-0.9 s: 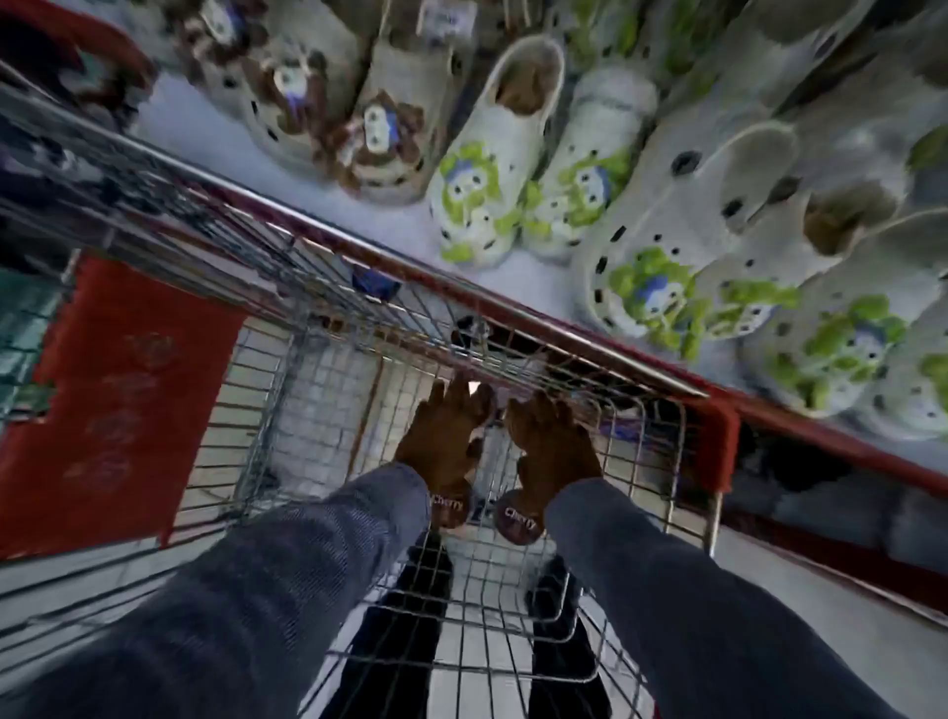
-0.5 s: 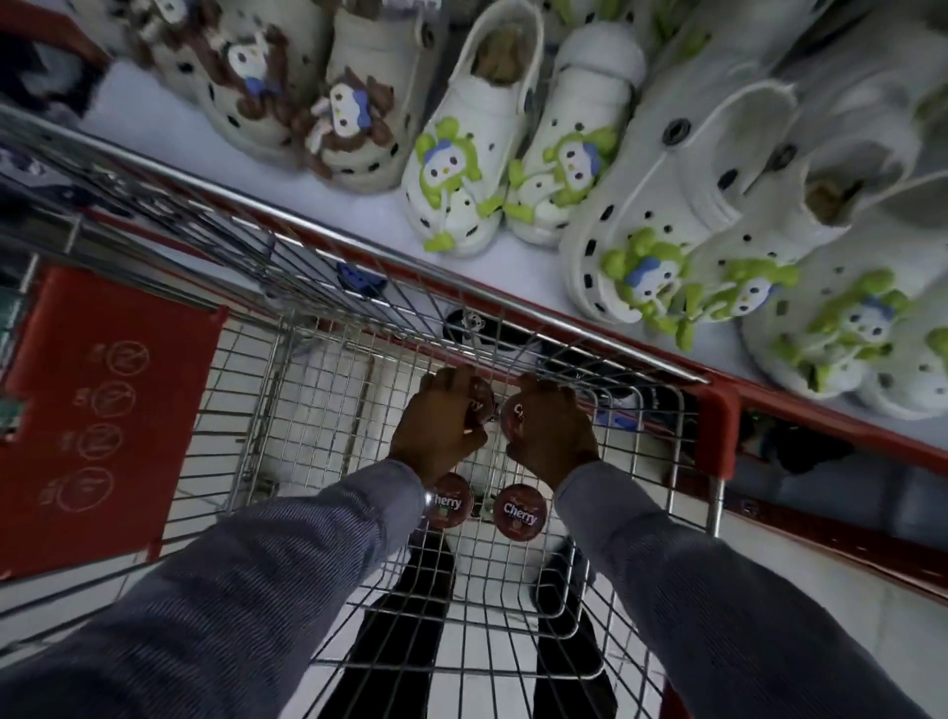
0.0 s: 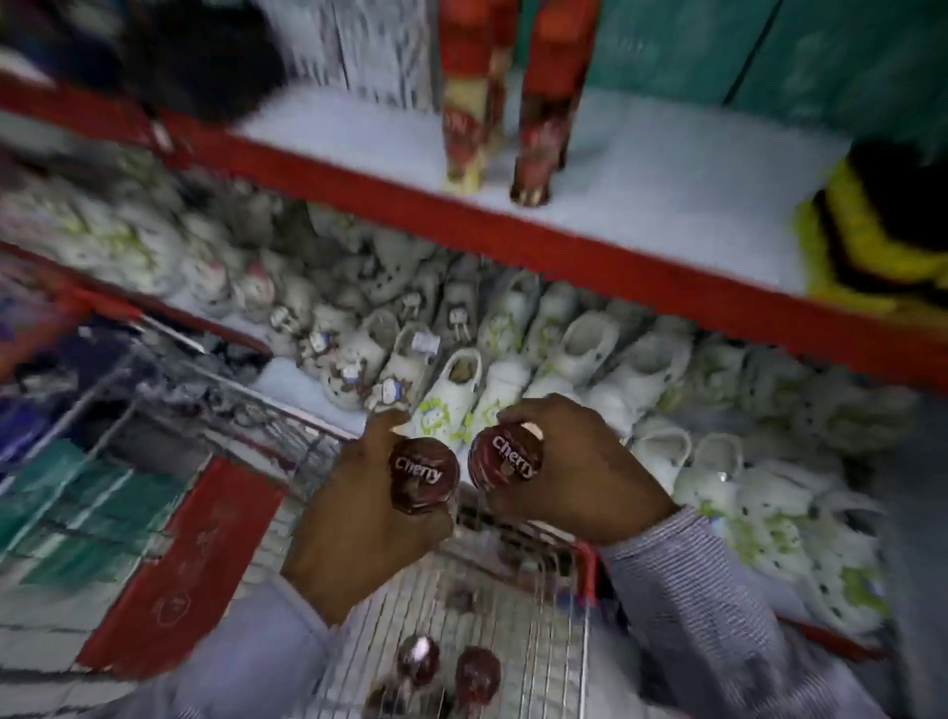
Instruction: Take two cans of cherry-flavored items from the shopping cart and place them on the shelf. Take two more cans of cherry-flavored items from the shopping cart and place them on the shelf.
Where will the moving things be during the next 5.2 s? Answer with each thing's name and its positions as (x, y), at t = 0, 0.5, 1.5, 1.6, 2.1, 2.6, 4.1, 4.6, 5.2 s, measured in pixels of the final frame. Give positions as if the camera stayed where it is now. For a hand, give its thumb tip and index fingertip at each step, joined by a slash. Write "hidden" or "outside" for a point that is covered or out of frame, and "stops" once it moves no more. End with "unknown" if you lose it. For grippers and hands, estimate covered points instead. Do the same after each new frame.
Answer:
Cherry shoe polish tin: (424, 473) (576, 196) (629, 191) (618, 188) (618, 188) (618, 188) (618, 188) (618, 188) (632, 183)
Cherry shoe polish tin: (505, 457) (717, 189) (704, 200) (705, 204) (705, 204) (705, 204) (705, 204) (705, 204) (704, 196)
Cherry shoe polish tin: (418, 657) (418, 657) (418, 657) (418, 657) (418, 657) (418, 657) (620, 210) (626, 230) (620, 243)
Cherry shoe polish tin: (477, 674) (477, 674) (477, 674) (477, 674) (477, 674) hidden (758, 199) (714, 240) (706, 254)
left hand: (450, 524)/(415, 424) (635, 243)/(597, 91) (652, 192)/(655, 122) (660, 217)/(682, 133) (457, 599)/(459, 512) (411, 704)/(428, 637) (660, 262)/(625, 150) (660, 240)/(637, 152) (653, 173)/(618, 161)
right hand: (484, 508)/(498, 429) (707, 226)/(767, 98) (714, 200)/(752, 116) (718, 228)/(764, 117) (538, 591)/(526, 528) (457, 693)/(464, 636) (717, 246)/(746, 171) (696, 245)/(733, 184) (709, 177)/(709, 183)

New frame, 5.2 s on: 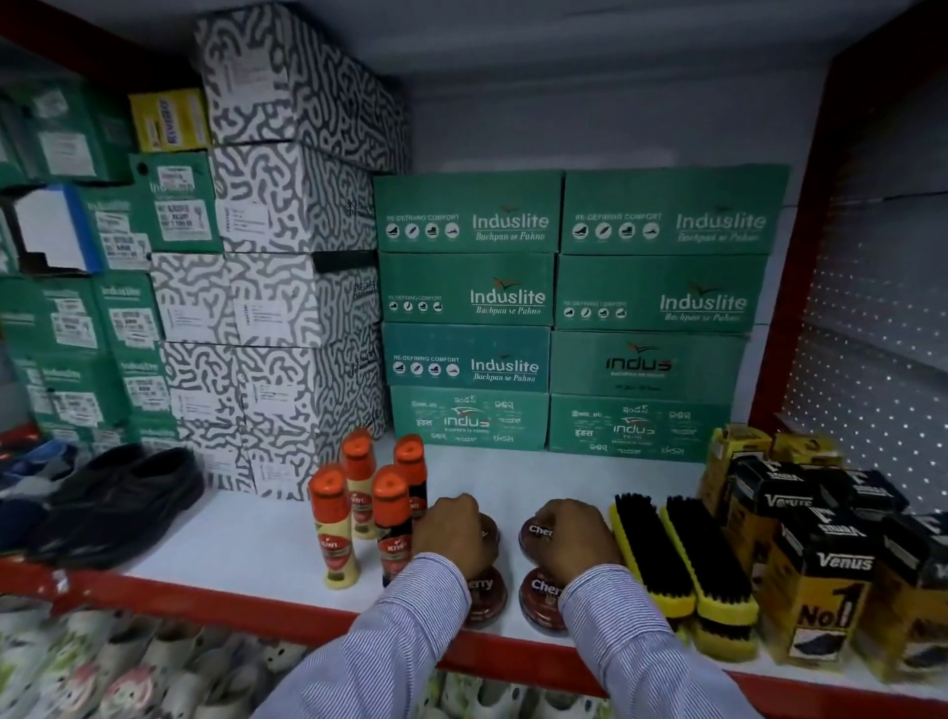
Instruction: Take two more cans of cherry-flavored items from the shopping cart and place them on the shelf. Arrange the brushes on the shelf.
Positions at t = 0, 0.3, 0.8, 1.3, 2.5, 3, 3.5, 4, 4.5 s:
yellow and black shoe brush stack: (650, 559) (650, 559) (650, 559) (650, 559) (650, 559) (650, 559) (647, 557) (645, 557) (654, 533)
yellow and black shoe brush stack: (711, 571) (711, 571) (711, 571) (711, 571) (711, 571) (711, 571) (699, 555) (692, 557) (730, 578)
left hand: (493, 531)/(467, 521) (501, 526)/(475, 518) (509, 534)/(490, 527) (504, 609)/(454, 582) (507, 599)/(473, 562) (513, 592)/(486, 555) (675, 611)/(683, 546) (665, 604)/(679, 563) (721, 601)/(743, 518)
right hand: (530, 534)/(535, 532) (527, 534)/(537, 542) (533, 539)/(538, 536) (519, 610)/(545, 587) (522, 597)/(535, 582) (567, 574)/(571, 548) (727, 617)/(697, 538) (744, 614)/(689, 542) (802, 560)/(779, 487)

